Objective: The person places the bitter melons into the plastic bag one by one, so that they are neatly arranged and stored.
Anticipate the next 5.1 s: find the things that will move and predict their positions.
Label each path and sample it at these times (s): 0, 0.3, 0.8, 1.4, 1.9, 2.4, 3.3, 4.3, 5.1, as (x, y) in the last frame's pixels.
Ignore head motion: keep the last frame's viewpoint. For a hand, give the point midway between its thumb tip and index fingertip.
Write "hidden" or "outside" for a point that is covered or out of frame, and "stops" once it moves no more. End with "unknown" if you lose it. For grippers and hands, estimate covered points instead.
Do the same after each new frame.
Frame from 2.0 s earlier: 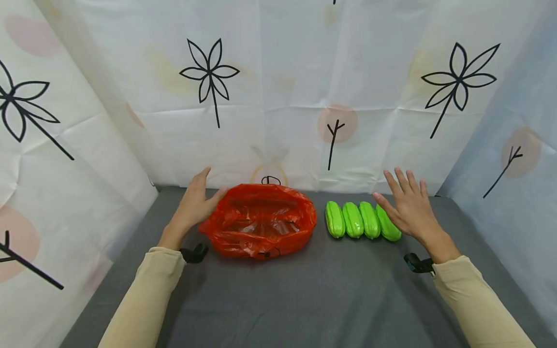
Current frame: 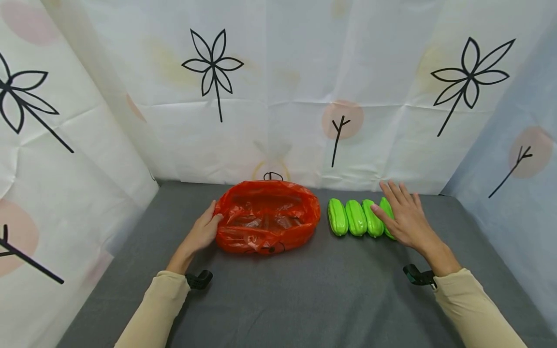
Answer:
green bitter melon: (389, 217) (389, 217) (389, 217) (389, 217) (391, 219) (394, 209) (326, 196) (287, 199) (253, 202)

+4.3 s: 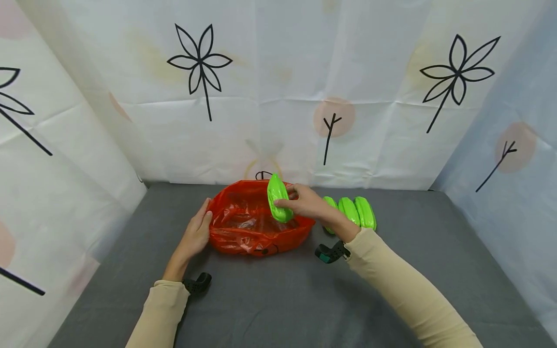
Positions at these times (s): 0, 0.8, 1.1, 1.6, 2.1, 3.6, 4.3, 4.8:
green bitter melon: (279, 199) (245, 203) (237, 205) (234, 210) (231, 214) (236, 216) stops
right hand: (277, 198) (239, 209) (233, 208) (232, 209) (229, 217) (243, 216) (286, 201) (321, 201)

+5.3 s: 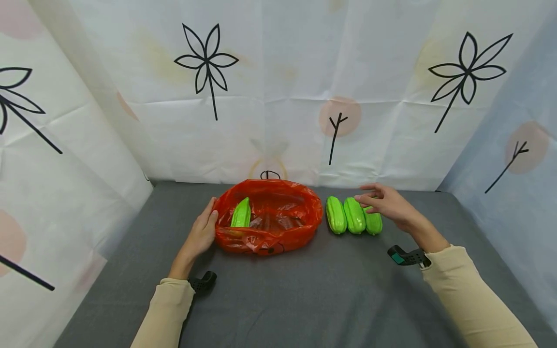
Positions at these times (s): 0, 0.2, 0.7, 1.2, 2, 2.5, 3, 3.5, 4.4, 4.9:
green bitter melon: (372, 217) (372, 217) (372, 217) (372, 217) (371, 215) (371, 216) (373, 207) (349, 194) (302, 189) (281, 197)
right hand: (358, 192) (369, 191) (384, 196) (381, 207) (375, 210) (372, 211) (376, 201) (352, 188) (302, 185) (279, 196)

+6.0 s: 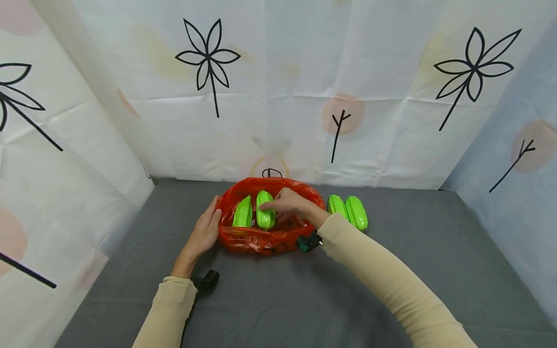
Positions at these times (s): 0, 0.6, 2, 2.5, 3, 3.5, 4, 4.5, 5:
green bitter melon: (357, 213) (357, 213) (357, 213) (357, 213) (357, 213) (357, 213) (357, 214) (358, 211) (351, 197)
right hand: (268, 212) (261, 216) (267, 207) (298, 191) (336, 189) (357, 197) (360, 209) (359, 208) (352, 192)

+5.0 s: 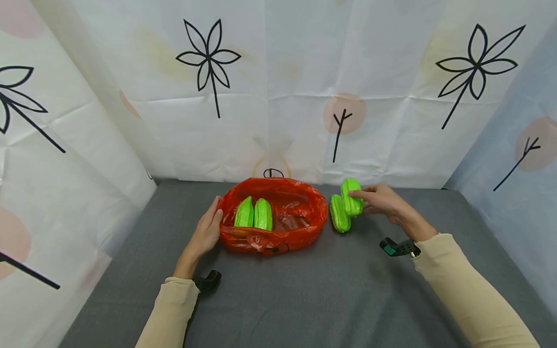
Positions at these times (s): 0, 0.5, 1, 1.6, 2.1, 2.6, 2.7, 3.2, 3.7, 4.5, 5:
green bitter melon: (352, 197) (331, 188) (306, 192) (289, 206) (283, 214) (281, 217) stops
right hand: (354, 192) (331, 183) (304, 188) (291, 208) (285, 215) (283, 219) (283, 220) (285, 219) (286, 216) (316, 192) (337, 191)

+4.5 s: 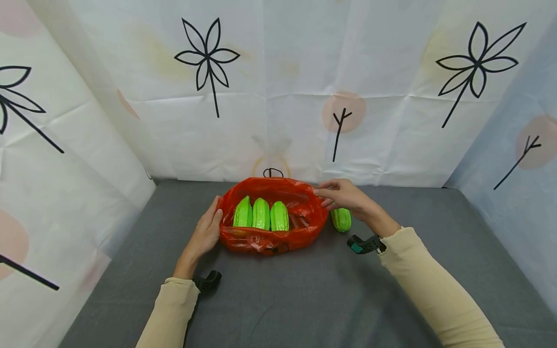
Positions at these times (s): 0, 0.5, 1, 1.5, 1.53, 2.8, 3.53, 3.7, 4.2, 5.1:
green bitter melon: (340, 214) (340, 214) (341, 213) (341, 210) (341, 209) (305, 196) (297, 210) (296, 211) stops
right hand: (316, 191) (337, 190) (343, 205) (343, 204) (343, 203) (306, 190) (296, 208) (296, 213) (299, 216) (298, 205)

